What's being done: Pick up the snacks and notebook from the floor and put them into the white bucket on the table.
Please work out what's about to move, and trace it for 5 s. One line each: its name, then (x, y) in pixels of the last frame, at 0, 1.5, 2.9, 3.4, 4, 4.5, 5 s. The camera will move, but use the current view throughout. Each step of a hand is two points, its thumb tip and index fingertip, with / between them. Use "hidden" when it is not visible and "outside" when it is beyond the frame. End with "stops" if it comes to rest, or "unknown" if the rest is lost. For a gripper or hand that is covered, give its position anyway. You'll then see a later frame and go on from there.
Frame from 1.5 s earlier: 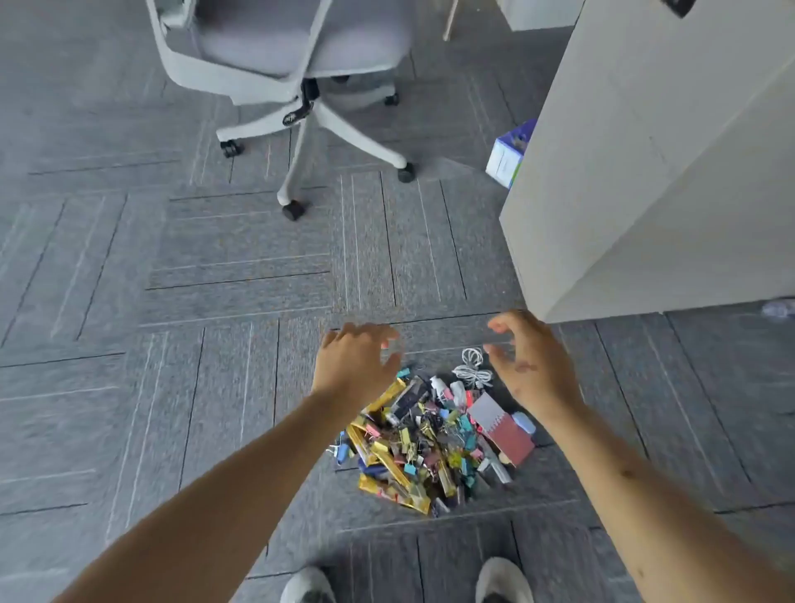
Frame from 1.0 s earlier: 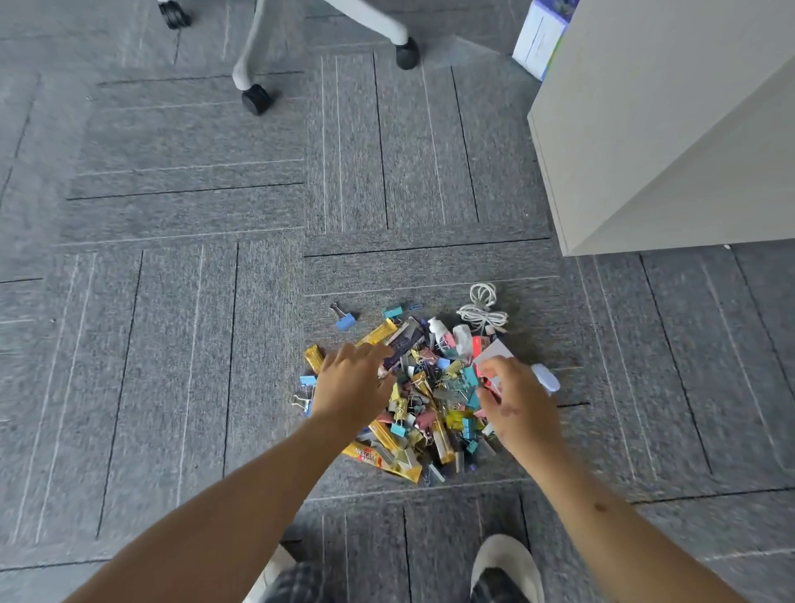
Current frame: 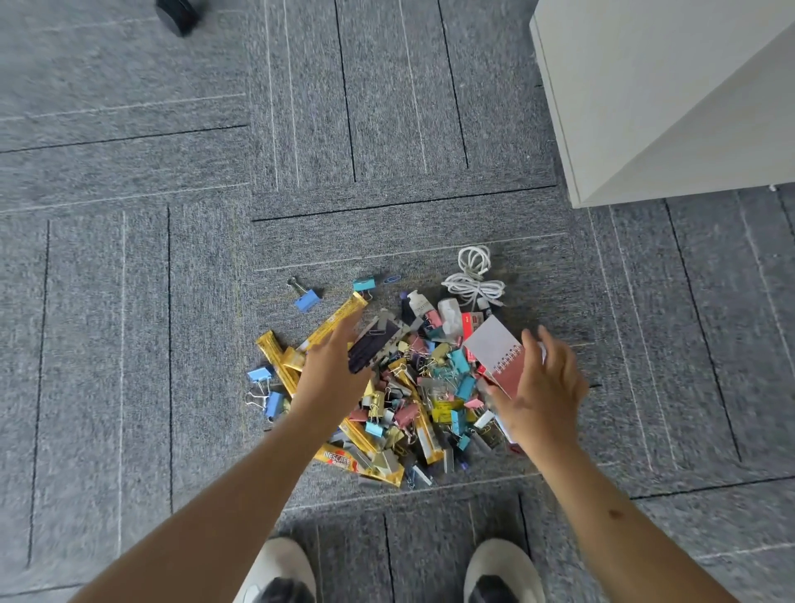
dark purple snack packet: (374, 341) (323, 331) (339, 313) (353, 312) (239, 346) (245, 388) (278, 366)
small red spiral notebook: (502, 358) (458, 369) (417, 404) (414, 407) (347, 452) (342, 448) (334, 425)
yellow snack stick packet: (360, 438) (360, 438) (360, 438) (360, 438) (360, 438) (331, 427) (336, 403)
left hand: (368, 369)/(361, 306) (318, 363)/(316, 300) (333, 341)/(328, 290) (336, 344)/(343, 287) (264, 369)/(247, 325) (280, 407)/(252, 366) (288, 386)/(279, 335)
right hand: (482, 382)/(528, 333) (430, 388)/(452, 331) (395, 403)/(399, 376) (406, 403)/(399, 379) (339, 459)/(348, 427) (347, 456)/(348, 425) (324, 427)/(335, 398)

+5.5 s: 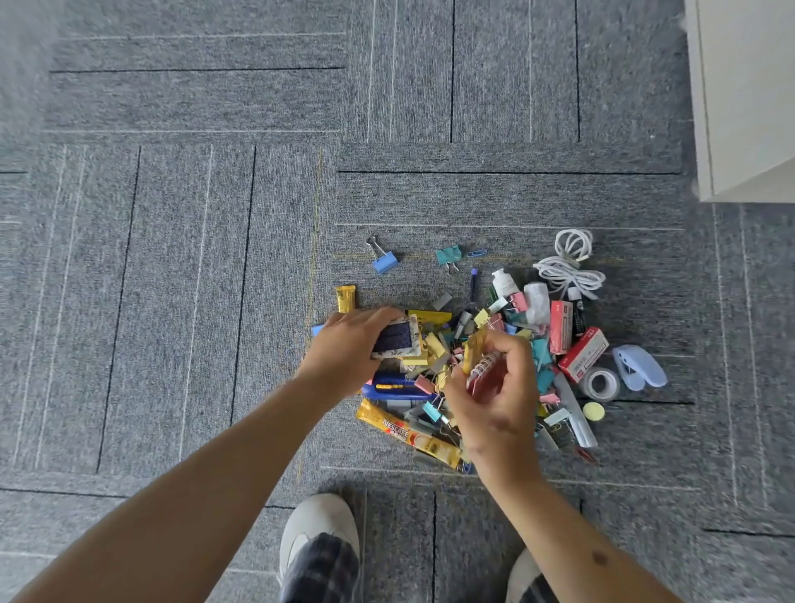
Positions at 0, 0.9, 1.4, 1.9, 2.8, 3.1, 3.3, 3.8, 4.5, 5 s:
dark purple snack packet: (396, 337) (373, 291) hidden hidden hidden hidden hidden hidden hidden hidden
small red spiral notebook: (484, 375) (640, 280) hidden hidden hidden hidden hidden hidden hidden hidden
yellow snack stick packet: (395, 327) (450, 260) hidden hidden hidden hidden hidden hidden hidden hidden
yellow snack stick packet: (473, 352) (552, 237) hidden hidden hidden hidden hidden hidden hidden hidden
left hand: (377, 348)/(398, 305) (388, 327)/(374, 186) unknown
right hand: (448, 373)/(476, 346) (559, 277)/(596, 234) unknown

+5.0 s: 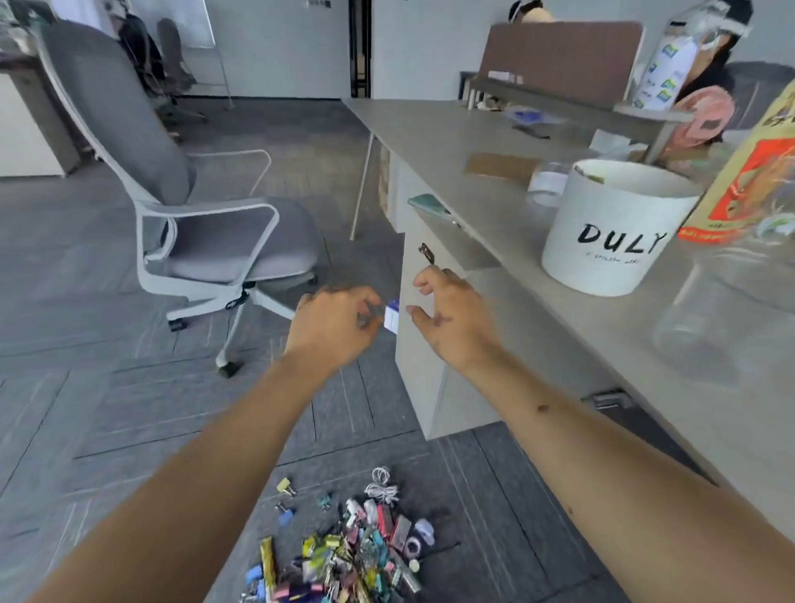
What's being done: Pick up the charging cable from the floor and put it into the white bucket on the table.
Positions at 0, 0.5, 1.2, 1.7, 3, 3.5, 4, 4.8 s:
small coiled white cable: (380, 476) (380, 476) (380, 476) (379, 479) (376, 505) (380, 517) (369, 518) (354, 513)
bundled white charging cable: (381, 492) (381, 492) (381, 492) (399, 483) (415, 514) (412, 521) (399, 522) (393, 522)
small red and white box: (385, 520) (385, 520) (385, 520) (385, 520) (385, 520) (385, 520) (380, 524) (369, 513)
left hand: (377, 317)/(380, 303) (336, 451)/(338, 439) (345, 503)/(342, 475) (376, 487)/(373, 462) (379, 516)/(384, 492) (391, 529)/(385, 492) (380, 523)/(376, 506) (368, 515)/(365, 502)
right hand: (411, 305)/(418, 286) (391, 455)/(393, 442) (383, 497)/(391, 483) (404, 493)/(409, 487) (421, 525)/(414, 509) (412, 528)/(414, 518) (389, 539)/(402, 512) (385, 528)/(393, 507)

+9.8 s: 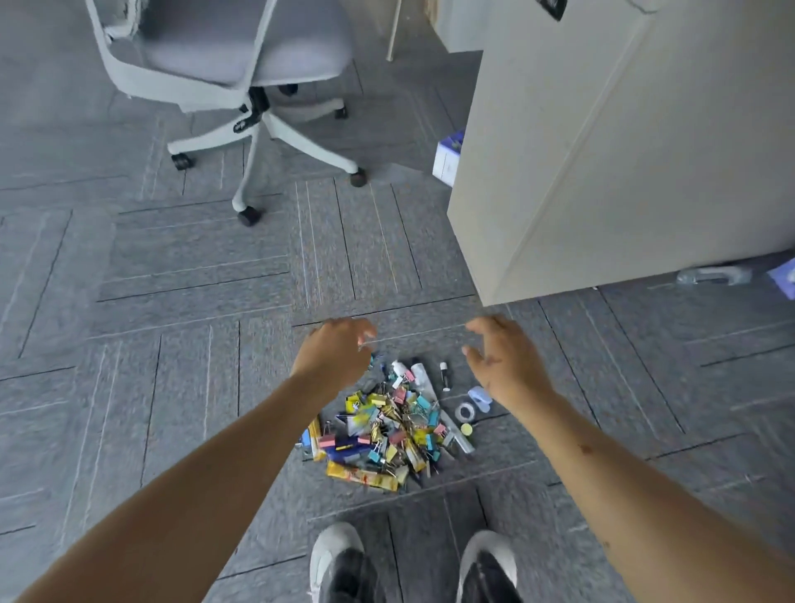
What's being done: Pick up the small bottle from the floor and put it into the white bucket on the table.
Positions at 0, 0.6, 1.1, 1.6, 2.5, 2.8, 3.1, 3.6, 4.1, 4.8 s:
white tube with white cap: (401, 370) (401, 370) (401, 370) (408, 372) (429, 371) (423, 368) (405, 371) (375, 414) (358, 422) (296, 416)
white tube with black cap: (422, 379) (422, 379) (423, 378) (458, 371) (480, 382) (481, 385) (468, 405) (459, 426) (457, 429) (438, 414)
slim gray tube: (456, 434) (456, 434) (456, 434) (456, 434) (456, 434) (456, 434) (456, 434) (456, 434) (449, 427) (435, 401)
left hand: (364, 342)/(376, 332) (384, 384)/(384, 365) (395, 375)/(390, 359) (418, 372)/(398, 361) (434, 373)/(432, 357) (430, 369)/(429, 342) (418, 381)/(414, 348) (387, 418)/(386, 396) (372, 424)/(369, 403) (310, 419)/(298, 400)
right hand: (465, 344)/(470, 324) (425, 379)/(434, 375) (418, 388)/(429, 381) (454, 377)/(459, 373) (465, 378)/(469, 372) (468, 384)/(469, 377) (457, 404)/(459, 408) (452, 435)/(462, 431) (449, 437)/(459, 422) (429, 419)/(431, 402)

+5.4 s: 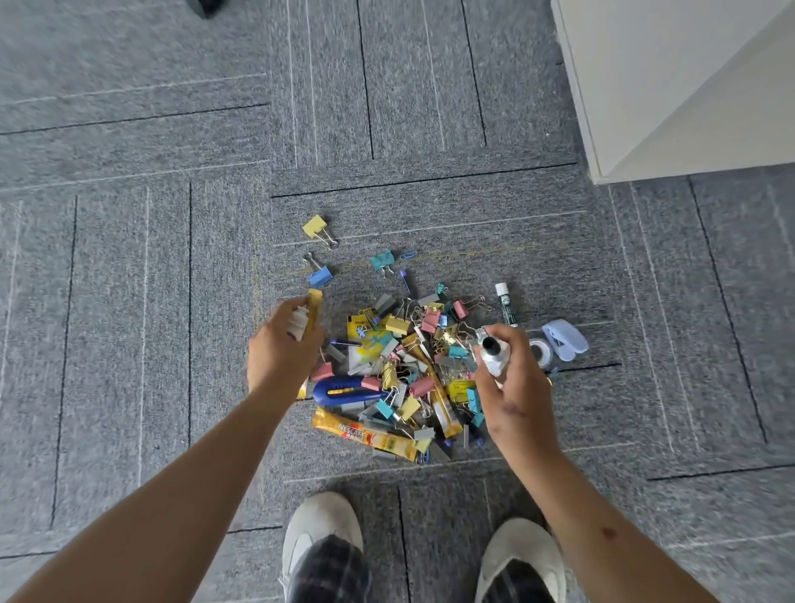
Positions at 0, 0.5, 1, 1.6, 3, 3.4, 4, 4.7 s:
white tube with white cap: (298, 322) (350, 237) hidden hidden hidden hidden hidden hidden
white tube with black cap: (494, 357) (686, 233) hidden hidden hidden hidden hidden hidden
yellow snack stick packet: (309, 333) (371, 261) hidden hidden hidden hidden hidden hidden
left hand: (320, 317)/(312, 301) (388, 253)/(396, 182) unknown
right hand: (477, 360)/(485, 332) (627, 224)/(658, 204) unknown

